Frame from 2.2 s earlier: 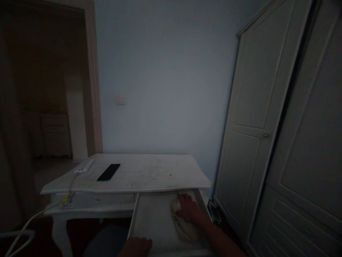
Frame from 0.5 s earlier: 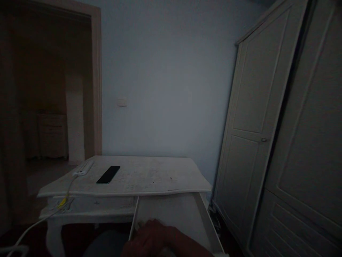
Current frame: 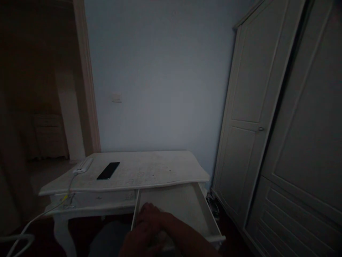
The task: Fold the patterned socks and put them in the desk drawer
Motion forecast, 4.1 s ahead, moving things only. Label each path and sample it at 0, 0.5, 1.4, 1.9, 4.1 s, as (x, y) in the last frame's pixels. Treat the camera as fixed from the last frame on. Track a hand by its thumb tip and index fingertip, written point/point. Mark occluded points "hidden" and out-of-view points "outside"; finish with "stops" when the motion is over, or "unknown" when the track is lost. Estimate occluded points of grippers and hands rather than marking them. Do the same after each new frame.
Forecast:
left hand: (157, 245)/(159, 228) (153, 256)/(159, 231) (152, 255)/(158, 230) outside/(154, 226) (147, 226)/(148, 225)
right hand: (143, 236)/(135, 226) (142, 240)/(139, 237) (151, 244)/(144, 240) (167, 241)/(157, 236) (151, 255)/(143, 226)

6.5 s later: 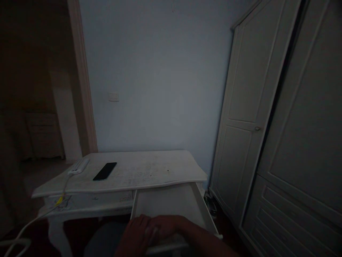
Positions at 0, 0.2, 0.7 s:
cream cleaning cloth: (155, 234) (168, 233) hidden
right hand: (153, 243)/(149, 240) (172, 241)/(162, 232) (145, 243)/(141, 245)

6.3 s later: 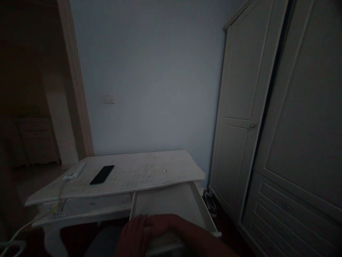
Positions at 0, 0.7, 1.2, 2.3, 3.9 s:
cream cleaning cloth: hidden (143, 215) (182, 207) (143, 207) (151, 235)
left hand: (146, 231)/(147, 221) (145, 237)/(150, 239) outside/(149, 240) (155, 254)/(149, 225) (155, 256)/(150, 224)
right hand: (145, 244)/(140, 234) (141, 222)/(141, 204) (177, 204)/(175, 193) (141, 210)/(142, 193) (149, 246)/(145, 238)

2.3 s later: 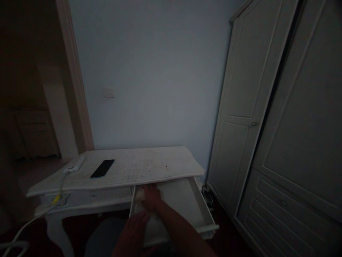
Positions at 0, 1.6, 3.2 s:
cream cleaning cloth: (143, 200) (152, 225) hidden
left hand: (156, 242)/(150, 216) (155, 244)/(150, 216) (141, 248)/(144, 242)
right hand: (141, 203)/(143, 187) (149, 235)/(146, 228) unknown

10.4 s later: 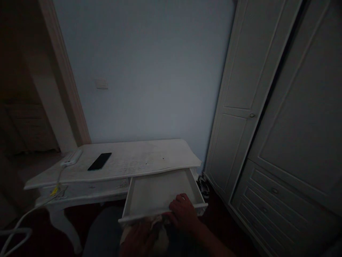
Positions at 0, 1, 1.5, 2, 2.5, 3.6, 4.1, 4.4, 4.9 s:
cream cleaning cloth: (152, 234) (182, 211) (197, 200) (193, 221) (201, 215) (206, 214) (205, 195) (195, 193) (182, 190)
white desk drawer: (162, 195) (161, 198) (161, 198) (162, 195) (161, 196) (162, 195) (161, 199) (163, 201) (165, 203)
right hand: (166, 216)/(171, 212) (217, 216)/(215, 222) unknown

